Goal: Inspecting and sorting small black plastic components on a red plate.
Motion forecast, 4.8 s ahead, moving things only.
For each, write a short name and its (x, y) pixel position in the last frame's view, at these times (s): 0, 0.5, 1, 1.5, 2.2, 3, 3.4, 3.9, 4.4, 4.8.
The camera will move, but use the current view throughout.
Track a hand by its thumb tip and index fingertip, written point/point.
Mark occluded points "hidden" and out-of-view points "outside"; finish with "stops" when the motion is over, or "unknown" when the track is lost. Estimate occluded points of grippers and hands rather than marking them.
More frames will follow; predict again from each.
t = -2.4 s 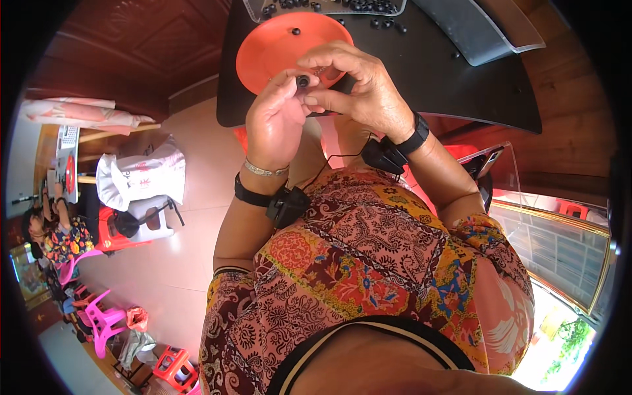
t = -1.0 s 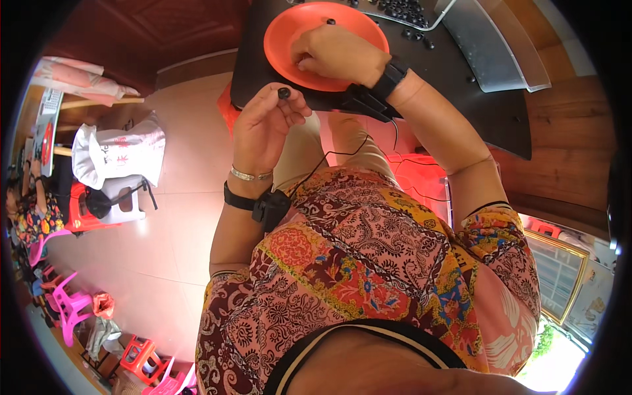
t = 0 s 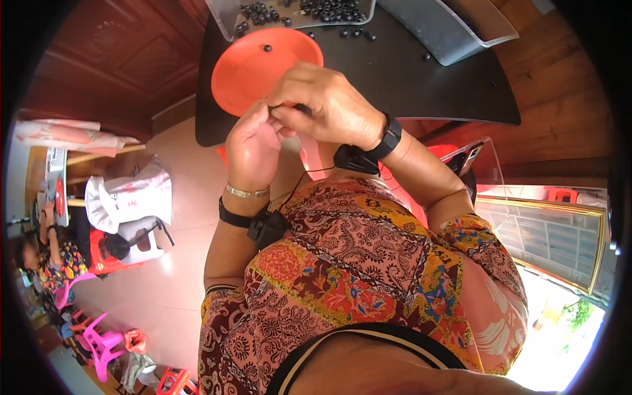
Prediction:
small black plastic cap: (272, 109) (255, 113) (243, 119) (251, 114) (278, 95) (283, 99) (284, 101) (285, 103) (282, 103) (281, 98)
small black plastic ring: hidden hidden hidden hidden (280, 84) (283, 91) (289, 88) (287, 99) (283, 99) hidden
left hand: (259, 105)/(281, 97) (244, 114)/(261, 117) (233, 119)/(249, 121) (241, 114)/(257, 117) (258, 94)/(285, 97) (266, 97)/(290, 102) (267, 98)/(290, 103) (267, 99)/(291, 102) (266, 98)/(292, 102) (266, 95)/(284, 92)
right hand: (284, 108)/(283, 101) (376, 14)/(376, 7) (371, 23)/(370, 20) (357, 26)/(355, 21) (288, 83)/(274, 80) (293, 92)/(278, 85) (298, 89)/(284, 85) (297, 100)/(284, 93) (293, 102)/(279, 94) (285, 113)/(277, 90)

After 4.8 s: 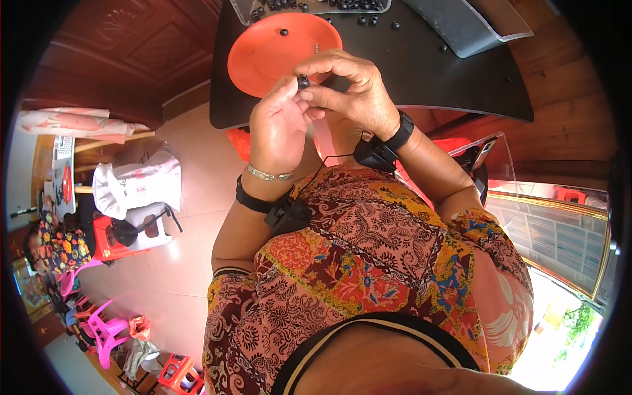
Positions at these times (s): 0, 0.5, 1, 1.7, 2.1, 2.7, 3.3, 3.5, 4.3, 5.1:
left hand: (287, 78)/(306, 76) (287, 81)/(306, 78) (289, 79)/(313, 72) (189, 90)/(190, 88) (198, 86)/(190, 90) (200, 80)/(192, 86) (214, 91)/(208, 88) (219, 96)/(215, 92) (229, 96)/(226, 91) (257, 58)/(277, 51)
right hand: (306, 97)/(299, 74) (305, 101)/(299, 74) (303, 95)/(303, 78) (496, 28)/(502, 18) (485, 59)/(484, 54) (455, 54)/(453, 50) (446, 58)/(442, 54) (388, 24)/(383, 15) (295, 12)/(285, 8) (297, 45)/(273, 24)

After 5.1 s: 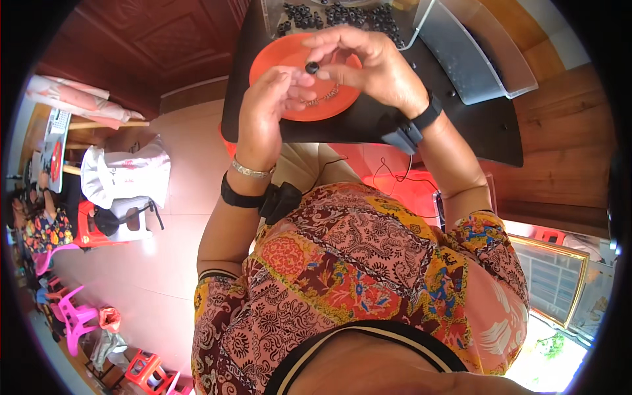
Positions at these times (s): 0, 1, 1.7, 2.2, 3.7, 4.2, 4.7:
small black plastic cap: (312, 67) (250, 80) (275, 91) (301, 95) (248, 99) (249, 104) hidden
left hand: (283, 78)/(302, 74) (238, 82)/(258, 81) (262, 92)/(279, 92) (289, 94)/(309, 97) (235, 100)/(255, 104) (238, 105)/(256, 109) unknown
right hand: (323, 72)/(306, 46) (321, 75)/(316, 65) (322, 83)/(315, 78) (309, 100)/(308, 94) (333, 28)/(332, 23) (334, 27)/(335, 26) (339, 28)/(332, 25)

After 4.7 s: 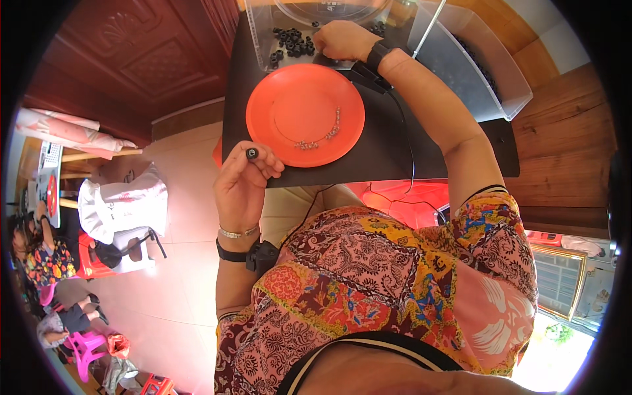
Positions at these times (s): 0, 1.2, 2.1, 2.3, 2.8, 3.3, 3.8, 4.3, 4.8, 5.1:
small black plastic cap: hidden (329, 126) (332, 135) (334, 133) (338, 131) (329, 136) (328, 139) hidden hidden hidden
small black plastic ring: hidden (341, 114) (334, 132) hidden hidden hidden hidden hidden hidden hidden
right hand: (330, 51)/(322, 48) (351, 113)/(338, 105) (342, 138)/(337, 128) (340, 144)/(339, 128) (336, 144)/(340, 123) (326, 146)/(330, 123) (328, 148)/(333, 131) (499, 49)/(504, 40) (365, 59)/(364, 53) (362, 51)/(362, 44)

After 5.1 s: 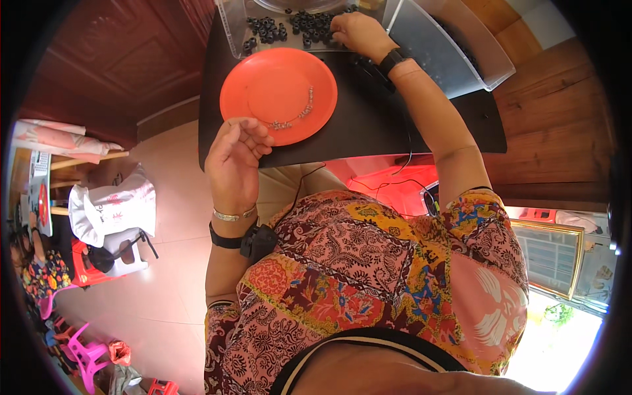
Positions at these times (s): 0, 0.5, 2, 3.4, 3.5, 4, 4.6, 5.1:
small black plastic cap: hidden (308, 117) (300, 134) (248, 144) (253, 140) (278, 127) (282, 139) (254, 134)
tiny silver metal insert: hidden hidden hidden hidden (290, 86) (280, 122) (265, 129) (254, 134)
left hand: (231, 126)/(250, 124) (282, 112)/(304, 113) (285, 132)/(307, 125) (235, 144)/(253, 145) (241, 142)/(259, 144) (263, 125)/(285, 126) (266, 131)/(284, 130) (242, 137)/(257, 136)
right hand: (335, 35)/(335, 28) (315, 127)/(308, 99) (303, 145)/(305, 129) (299, 94)/(294, 93) (296, 86)/(289, 87) (290, 123)/(282, 125) (293, 142)/(289, 130) (354, 38)/(353, 32)

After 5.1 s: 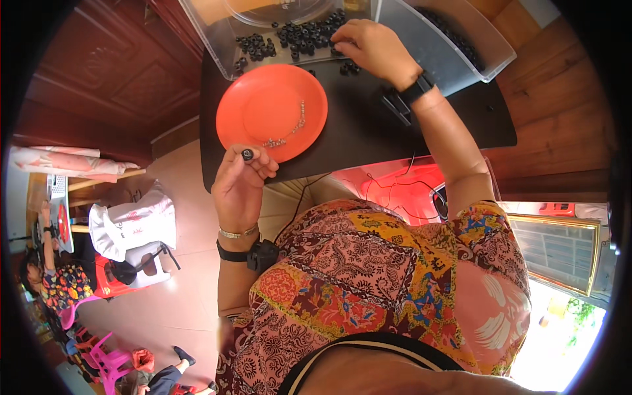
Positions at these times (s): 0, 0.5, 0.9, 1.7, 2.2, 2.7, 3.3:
small black plastic cap: (247, 154) (233, 159) (227, 158) (224, 166) (264, 131) (280, 131) (279, 136)
small black plastic ring: hidden hidden hidden hidden (290, 74) (282, 125) (279, 132)
tiny silver metal insert: (247, 154) (232, 158) (227, 157) (224, 165) (263, 130) (280, 130) hidden
left hand: (236, 158)/(251, 155) (219, 161)/(236, 160) (214, 160)/(232, 159) (212, 169)/(229, 168) (249, 134)/(271, 133) (263, 136)/(288, 134) (262, 136)/(288, 132)
right hand: (339, 43)/(338, 37) (293, 33)/(290, 28) (303, 18)/(301, 13) (300, 19)/(296, 15) (297, 75)/(283, 72) (294, 124)/(281, 120) (291, 141)/(277, 130)

